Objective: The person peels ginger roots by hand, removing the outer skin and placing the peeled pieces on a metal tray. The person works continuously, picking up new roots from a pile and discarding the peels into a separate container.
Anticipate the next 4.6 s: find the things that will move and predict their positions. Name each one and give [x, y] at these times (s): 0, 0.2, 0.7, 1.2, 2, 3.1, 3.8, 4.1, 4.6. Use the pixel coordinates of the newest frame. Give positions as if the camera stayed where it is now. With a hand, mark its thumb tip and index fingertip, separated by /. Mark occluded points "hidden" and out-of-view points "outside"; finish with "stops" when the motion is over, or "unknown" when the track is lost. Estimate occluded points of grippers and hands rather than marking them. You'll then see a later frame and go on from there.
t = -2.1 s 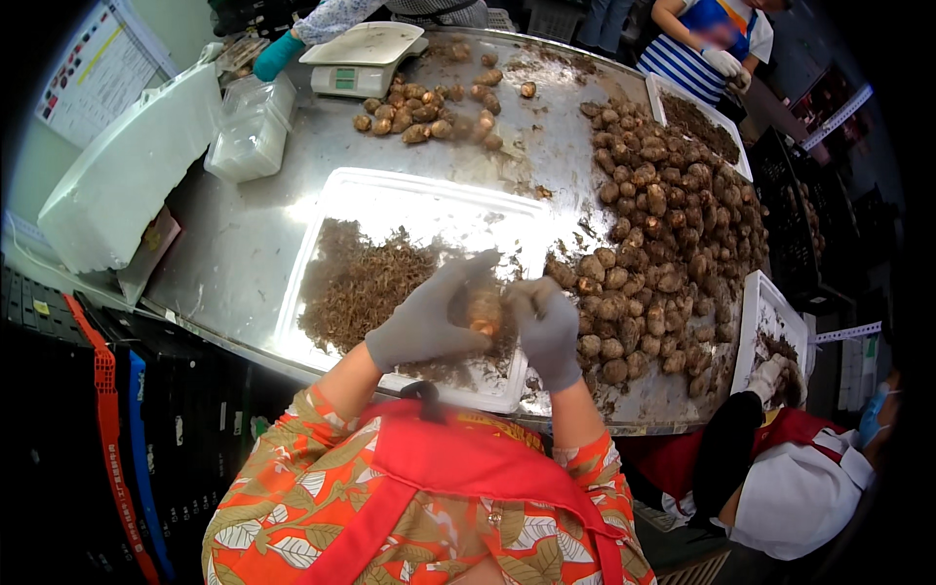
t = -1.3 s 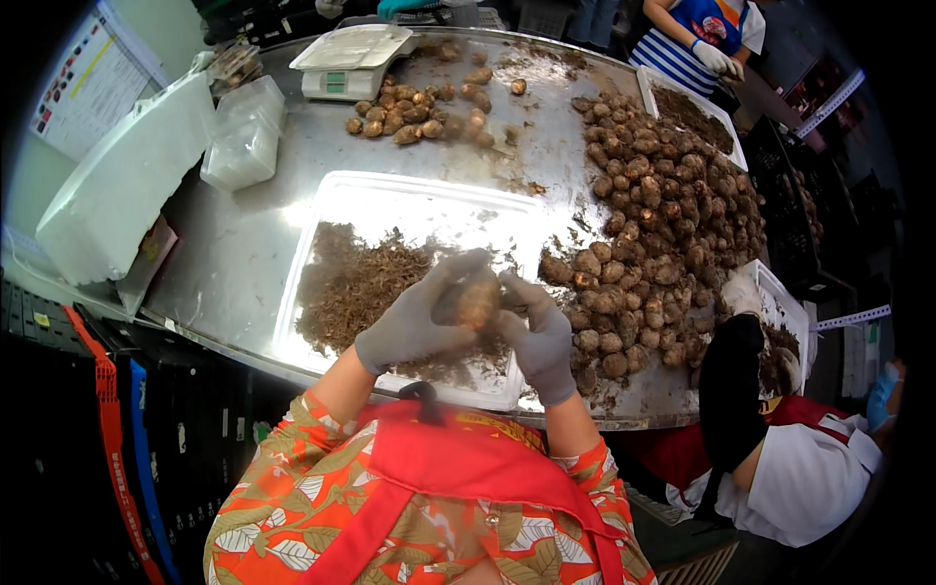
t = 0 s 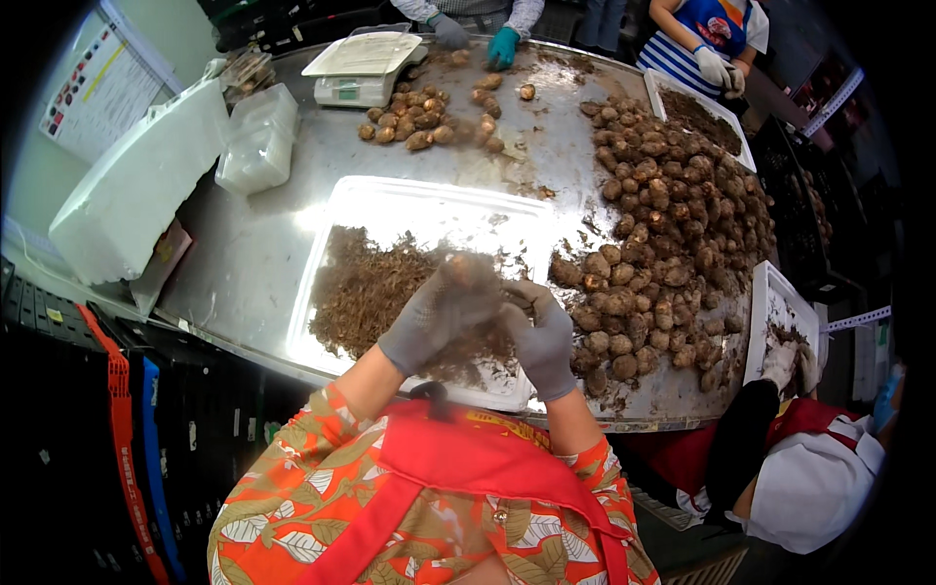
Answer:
large oblong brown root: [468, 276] [472, 280] [471, 284] [467, 281] [438, 143] stops
oval brown root: [566, 272] [566, 272] [566, 272] [566, 272] [566, 272] [571, 266] [505, 304] [496, 301] [479, 282]
left hand: [447, 263]/[482, 267] [460, 268]/[496, 271] [447, 262]/[490, 273] [439, 246]/[472, 269] [492, 283]/[497, 259] [481, 294]/[488, 280] [496, 328]/[506, 281] [493, 316]/[497, 274] [474, 304]/[477, 258]
right hand: [505, 307]/[503, 289] [493, 293]/[496, 276] [497, 291]/[500, 281] [504, 303]/[503, 304] [516, 311]/[507, 281] [559, 284]/[571, 252] [517, 311]/[516, 297] [521, 294]/[514, 291] [509, 307]/[505, 301]

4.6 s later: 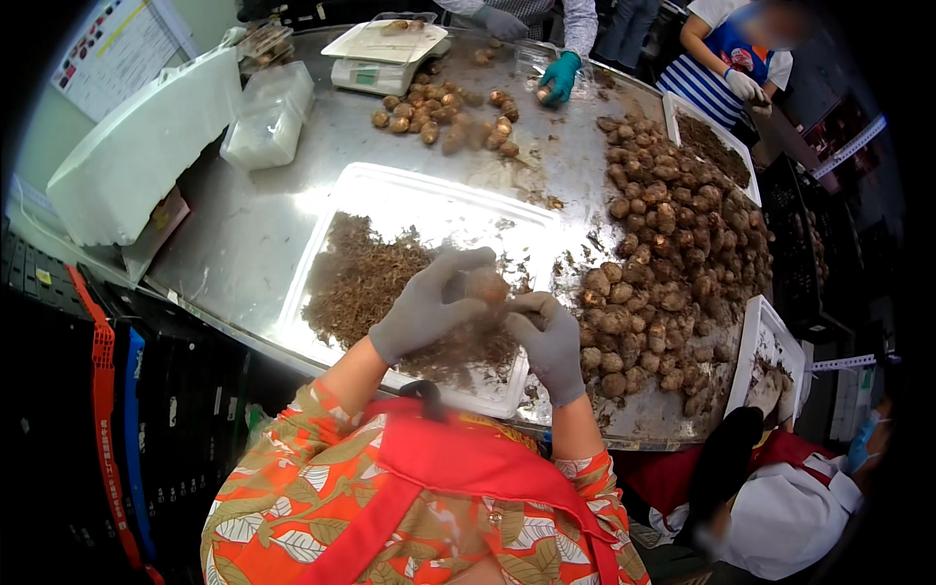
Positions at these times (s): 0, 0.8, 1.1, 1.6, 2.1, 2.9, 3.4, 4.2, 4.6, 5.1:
oval brown root: [486, 288] [490, 297] [492, 295] [498, 289] [492, 301] [501, 311] [495, 294] [496, 294] [492, 313] [475, 306]
left hand: [477, 309]/[485, 263] [482, 305]/[494, 280] [488, 306]/[495, 289] [493, 300]/[505, 284] [486, 316]/[492, 285] [488, 325]/[502, 288] [490, 306]/[502, 277] [491, 299]/[508, 278] [489, 314]/[502, 299] [466, 292]/[482, 288]
right hand: [511, 316]/[508, 310] [520, 306]/[511, 282] [514, 308]/[511, 282] [531, 293]/[525, 273] [516, 300]/[509, 291] [523, 302]/[517, 289] [522, 305]/[517, 279] [517, 298]/[512, 283] [509, 304]/[504, 300] [535, 289]/[524, 280]

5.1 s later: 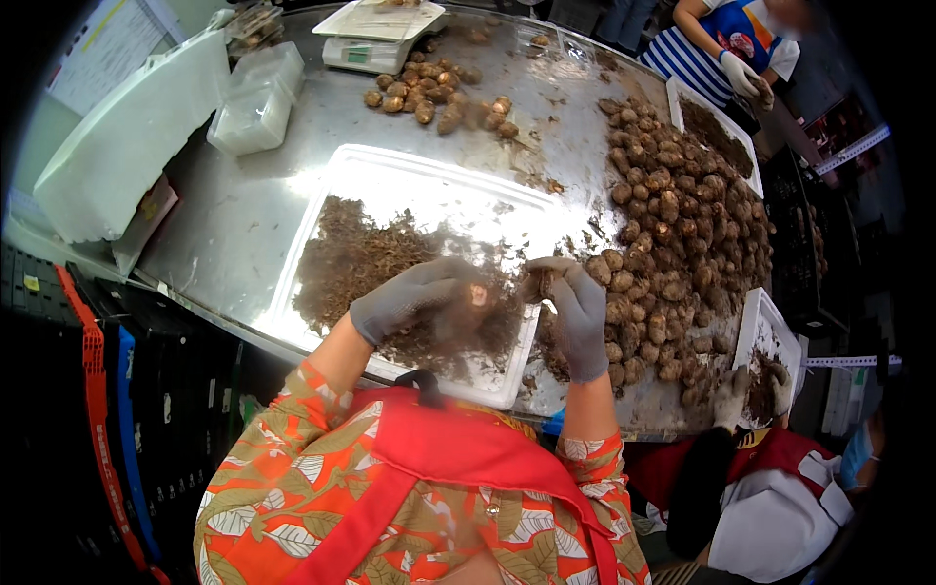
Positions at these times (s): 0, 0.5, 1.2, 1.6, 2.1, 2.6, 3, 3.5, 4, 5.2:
oval brown root: [472, 297] [481, 302] [475, 294] [477, 289] [475, 293] [478, 291] [478, 288] [484, 289] [489, 292] [476, 278]
left hand: [463, 283]/[479, 277] [476, 298]/[486, 284] [479, 314]/[490, 256] [480, 310]/[487, 239] [473, 317]/[485, 241] [471, 314]/[487, 245] [482, 307]/[482, 237] [479, 310]/[487, 263] [476, 308]/[489, 256] [455, 266]/[483, 249]
right hand: [535, 280]/[524, 270] [501, 291]/[489, 278] [504, 289]/[500, 280] [506, 297]/[499, 278] [508, 291]/[501, 273] [522, 283]/[518, 287] [532, 275]/[525, 268] [523, 280]/[523, 276] [524, 276]/[518, 277] [524, 299]/[517, 290]

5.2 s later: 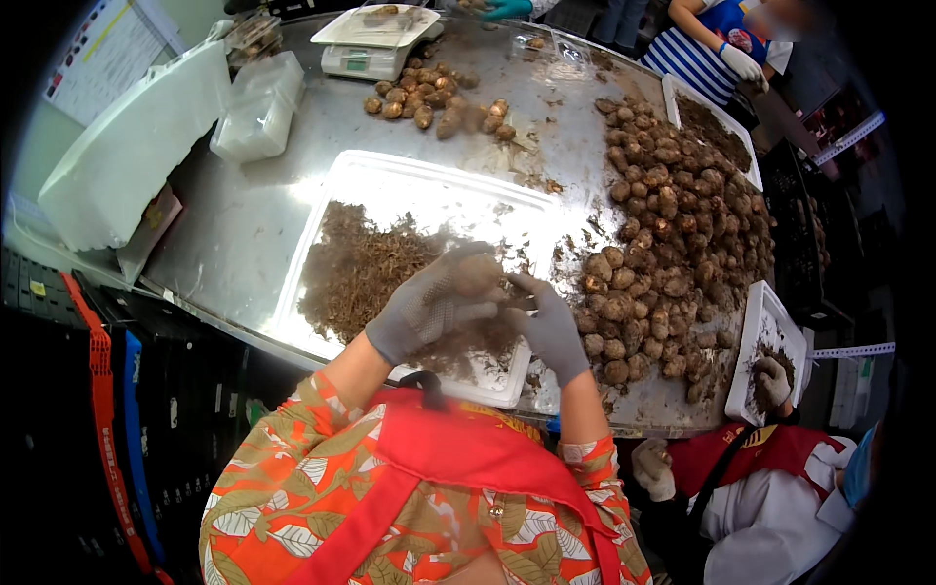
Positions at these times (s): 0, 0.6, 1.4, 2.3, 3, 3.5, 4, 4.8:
oval brown root: [475, 275] [493, 298] [500, 289] [433, 144] stops
brown root with pale tip: hidden hidden hidden hidden hidden [574, 267] [511, 302] [499, 276]
left hand: [455, 265]/[483, 248] [481, 281]/[513, 269] [491, 274]/[512, 274] [443, 239]/[446, 271] [503, 297]/[507, 305] [495, 303]/[501, 299] [508, 306]/[518, 287] [492, 289]/[496, 255]
right hand: [526, 297]/[519, 288] [497, 299]/[500, 280] [534, 294]/[535, 293] [600, 279]/[603, 270] [598, 280]/[603, 270] [563, 277]/[573, 254] [515, 319]/[519, 291] [525, 308]/[527, 296]

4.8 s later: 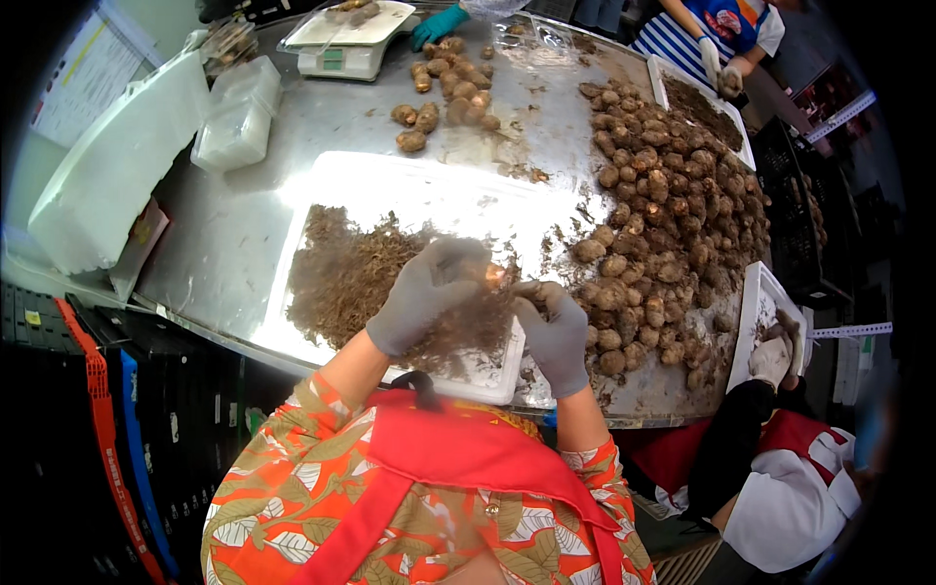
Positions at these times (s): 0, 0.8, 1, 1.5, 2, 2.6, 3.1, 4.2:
brown root with pale tip: [484, 273] [496, 289] [496, 282] [493, 285] [488, 293] [486, 298] [478, 300] [471, 282]
left hand: [476, 287]/[480, 252] [485, 296]/[491, 260] [488, 291]/[494, 257] [495, 301]/[494, 252] [488, 311]/[488, 245] [482, 320]/[491, 247] [478, 322]/[489, 248] [467, 290]/[480, 251]
right hand: [513, 305]/[514, 292] [517, 293]/[516, 279] [522, 284]/[519, 282] [529, 284]/[526, 284] [517, 285]/[510, 273] [532, 266]/[530, 275] [538, 263]/[546, 278] [530, 277]/[525, 278]

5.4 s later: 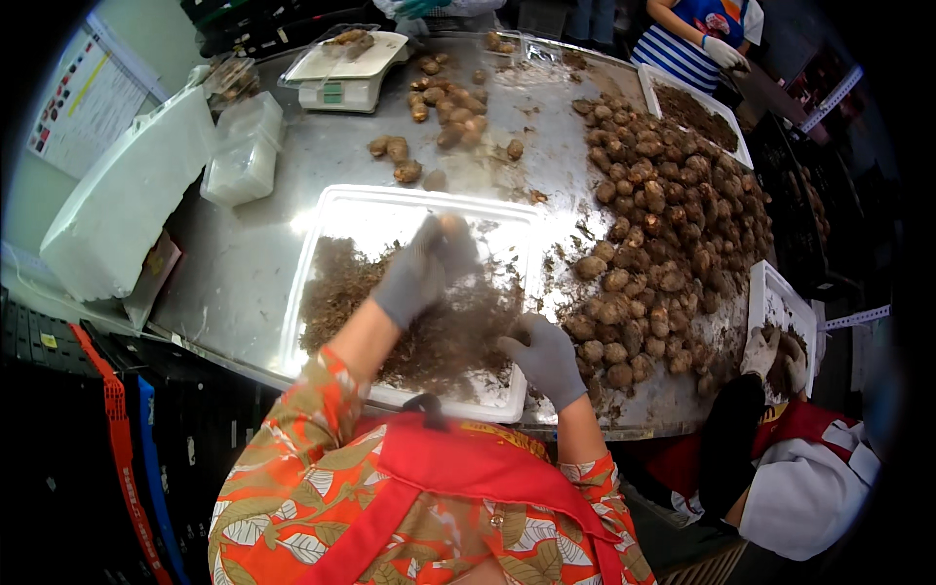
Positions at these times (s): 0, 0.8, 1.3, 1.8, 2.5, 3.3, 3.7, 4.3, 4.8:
hairy brown root: [591, 268] [583, 261] [508, 313] [487, 322] [494, 325] [487, 341] [487, 324] [477, 349] [491, 331]
left hand: [429, 214]/[458, 223] [473, 294]/[488, 289] [504, 316]/[498, 305] [482, 296]/[493, 286] [491, 301]/[491, 296] [490, 322]/[483, 315] [468, 288]/[467, 280] [484, 301]/[478, 299] [487, 323]/[509, 305]
right hand: [503, 340]/[516, 338] [581, 274]/[594, 259] [502, 323]/[514, 299] [488, 337]/[503, 307] [488, 336]/[507, 323] [476, 355]/[483, 327] [487, 339]/[495, 303] [483, 359]/[488, 321] [498, 352]/[501, 310]

